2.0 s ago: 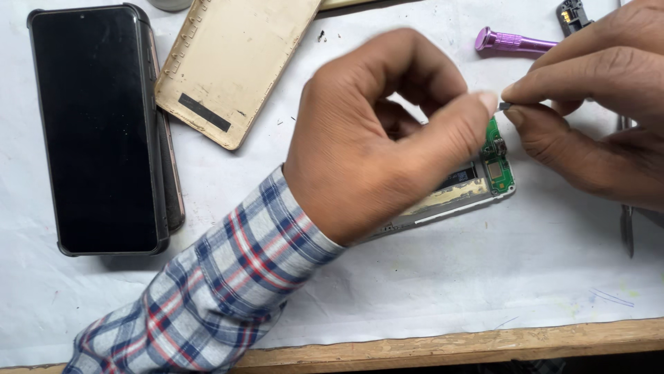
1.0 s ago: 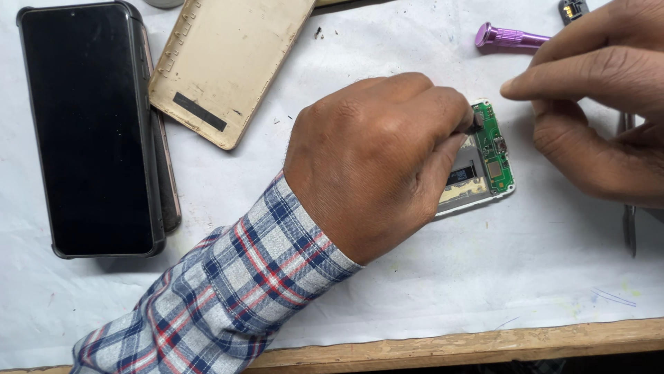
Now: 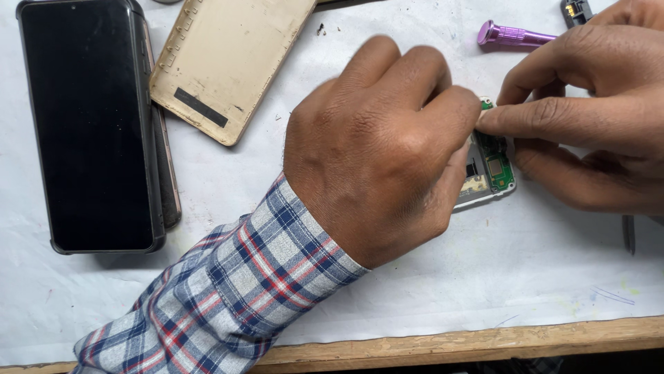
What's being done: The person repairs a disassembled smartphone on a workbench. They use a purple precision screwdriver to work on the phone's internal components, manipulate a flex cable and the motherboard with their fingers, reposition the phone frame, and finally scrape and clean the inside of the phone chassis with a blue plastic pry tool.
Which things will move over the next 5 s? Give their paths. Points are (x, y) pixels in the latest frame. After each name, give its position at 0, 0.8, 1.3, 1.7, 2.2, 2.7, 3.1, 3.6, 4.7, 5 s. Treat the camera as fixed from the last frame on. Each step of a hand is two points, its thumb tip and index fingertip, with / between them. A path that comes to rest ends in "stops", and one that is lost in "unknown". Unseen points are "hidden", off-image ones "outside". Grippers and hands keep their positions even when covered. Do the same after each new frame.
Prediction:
left hand: (457, 136)/(453, 119) (456, 157)/(437, 151) (460, 159)/(443, 154) (463, 161)/(456, 141) (466, 159)/(453, 143) (471, 157)/(459, 141) (469, 156)/(457, 139) (467, 157)/(460, 138) (468, 146)/(460, 136) (462, 145)/(459, 134)
right hand: (517, 153)/(489, 128) (520, 161)/(493, 134) (507, 110)/(510, 90) (501, 109)/(508, 98) (501, 109)/(507, 96) (501, 109)/(508, 108) (497, 116)/(506, 116) (503, 120)/(510, 111) (497, 115)/(506, 106) (504, 107)/(504, 102)

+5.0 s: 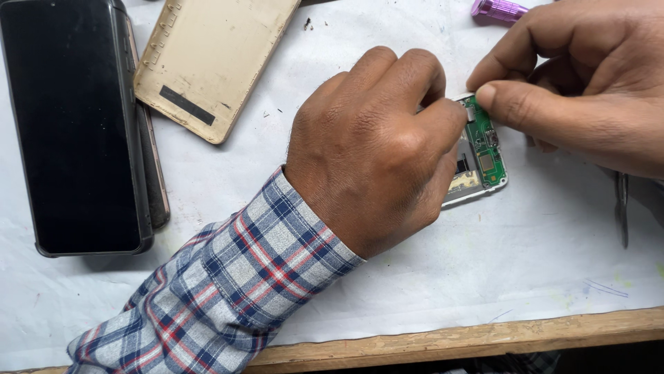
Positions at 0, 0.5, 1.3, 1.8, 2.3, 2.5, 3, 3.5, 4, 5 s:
black flex ribbon cable: (468, 113) (470, 120) (465, 116) (481, 106) (470, 117) hidden hidden hidden hidden hidden
left hand: (449, 133)/(444, 122) (450, 129)/(440, 118) (456, 128)/(445, 109) (463, 121)/(457, 105) (446, 134)/(451, 126) (446, 129)/(456, 115) (446, 127)/(448, 118) (433, 124)/(435, 126) (430, 123)/(442, 109) (430, 126)/(445, 106)
right hand: (491, 98)/(492, 93) (494, 133)/(494, 114) (495, 117)/(493, 103) (499, 113)/(495, 95) (518, 100)/(498, 80) (516, 100)/(497, 83) (508, 103)/(487, 94) (509, 107)/(487, 89) (484, 100)/(491, 80) (482, 111)/(487, 91)

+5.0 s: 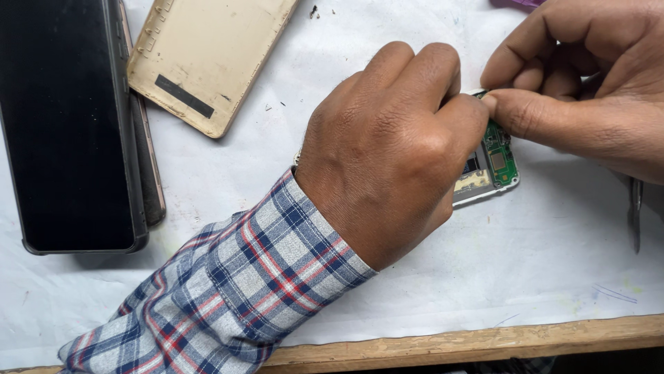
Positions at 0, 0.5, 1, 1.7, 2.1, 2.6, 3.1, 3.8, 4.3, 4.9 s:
open phone frame with green board: (480, 163) (479, 163) (481, 165) (482, 166) (481, 166) (485, 169) (462, 196) (499, 229) (495, 229) (492, 222)
black flex ribbon cable: hidden hidden hidden hidden hidden (452, 128) (476, 152) (499, 181) (495, 181) (492, 177)
left hand: (449, 122)/(466, 101) (446, 123)/(460, 112) (455, 121)/(465, 104) (448, 128)/(467, 107) (448, 126)/(463, 112) (426, 139)/(444, 95) (440, 142)/(429, 118) (444, 186)/(461, 156) (440, 184)/(457, 158) (422, 180)/(453, 154)
right hand: (497, 107)/(503, 86) (494, 105)/(501, 87) (494, 99)/(501, 89) (496, 105)/(502, 92) (498, 110)/(503, 92) (499, 121)/(505, 103) (520, 135)/(540, 119) (558, 159)/(583, 135) (555, 162)/(582, 132) (551, 156)/(579, 122)

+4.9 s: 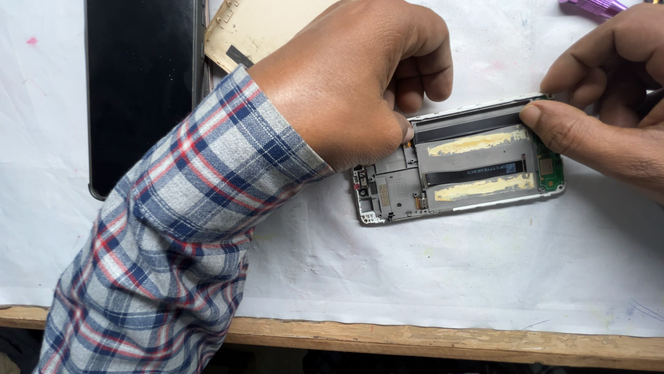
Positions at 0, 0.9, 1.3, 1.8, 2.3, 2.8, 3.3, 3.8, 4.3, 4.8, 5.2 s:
open phone frame with green board: (459, 161) (458, 161) (459, 163) (463, 158) (448, 150) (448, 150) (475, 168) (482, 150) (485, 154) (515, 139) (532, 147)
black flex ribbon cable: (469, 127) (469, 127) (470, 129) (474, 125) (464, 121) (464, 121) (468, 125) (469, 127) (497, 123) (500, 132) (500, 132)
left hand: (398, 116)/(428, 89) (391, 120)/(426, 94) (400, 128)/(427, 96) (415, 154)/(422, 98) (399, 137)/(410, 92) (402, 140)/(412, 91) (490, 147)/(438, 80) (481, 161)/(447, 87) (495, 108)/(472, 79) (525, 163)/(503, 85) (511, 212)/(523, 101)
right hand: (531, 116)/(563, 86) (529, 120)/(562, 87) (530, 121)/(563, 88) (535, 116)/(565, 83) (521, 109)/(549, 77) (520, 109)/(550, 78) (525, 113)/(551, 88) (524, 117)/(553, 92) (598, 61)/(596, 55) outside outside

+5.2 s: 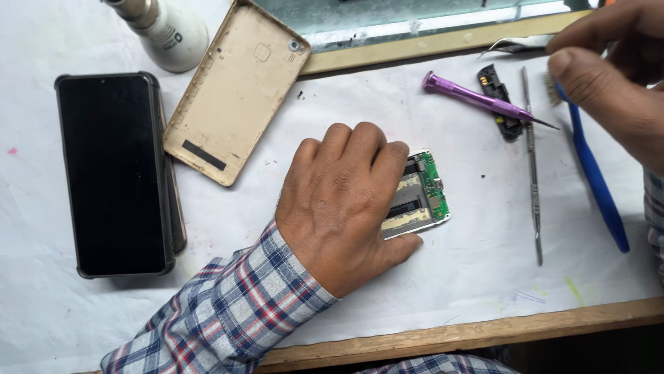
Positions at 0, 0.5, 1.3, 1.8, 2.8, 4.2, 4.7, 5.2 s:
open phone frame with green board: (412, 194) (415, 192) (417, 195) (413, 195) (411, 195) (423, 207) (381, 200) (381, 200)
purple precision screwdriver: (485, 101) (485, 101) (560, 52) (579, 113) (578, 109) (533, 135) (537, 84) (537, 95)
tiny dark screw: (482, 176) (482, 176) (482, 176) (497, 186) (501, 180) hidden hidden hidden
left hand: (409, 243)/(397, 163) (419, 239)/(411, 152) (422, 241)/(413, 155) (419, 240)/(409, 155) (418, 241)/(406, 156) (425, 186)/(413, 157) (356, 131)/(353, 120) (340, 132)/(341, 104)
right hand: (560, 66)/(568, 61) (508, 139)/(521, 104) (556, 89)/(565, 64) (531, 158)/(541, 133) (532, 147)/(540, 124) (500, 147)/(507, 114) (552, 57)/(528, 78) (497, 138)/(522, 114)

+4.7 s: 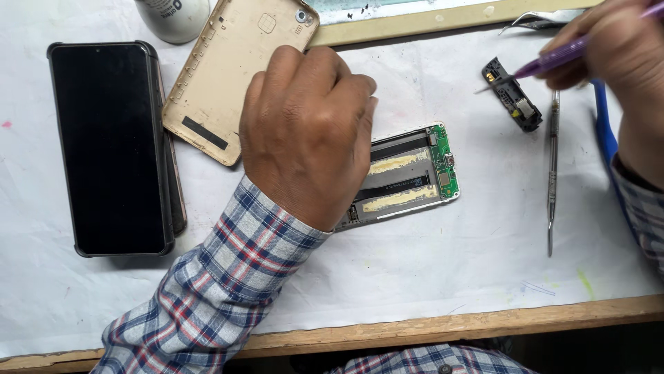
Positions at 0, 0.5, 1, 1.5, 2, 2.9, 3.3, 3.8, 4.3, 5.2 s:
open phone frame with green board: (392, 177) (392, 177) (392, 177) (392, 177) (392, 177) (408, 171) (410, 172) (409, 189) stops
purple precision screwdriver: (565, 54) (565, 68) (557, 75) (497, 147) (487, 172) (492, 149) (473, 152) (468, 153) (466, 151) (506, 172)
black plastic speaker module: (511, 96) (511, 96) (503, 109) (433, 169) (432, 185) (452, 156) (437, 161) (431, 167) (431, 168) (427, 162)
left hand: (367, 102)/(365, 89) (350, 102)/(353, 69) (404, 126)/(396, 87) (424, 155)/(418, 109) (419, 170)/(408, 102) (413, 203)/(404, 114) (412, 212)/(403, 125) (412, 210)/(421, 141) (410, 209)/(420, 146) (408, 214)/(418, 148)
right hand: (586, 22)/(556, 48) (517, 115)/(545, 90) (523, 112)/(529, 105) (480, 198)/(465, 126) (467, 229)/(443, 130) (474, 207)/(456, 108) (460, 212)/(435, 116) (458, 213)/(434, 118) (455, 206)/(429, 122) (496, 180)/(457, 140)

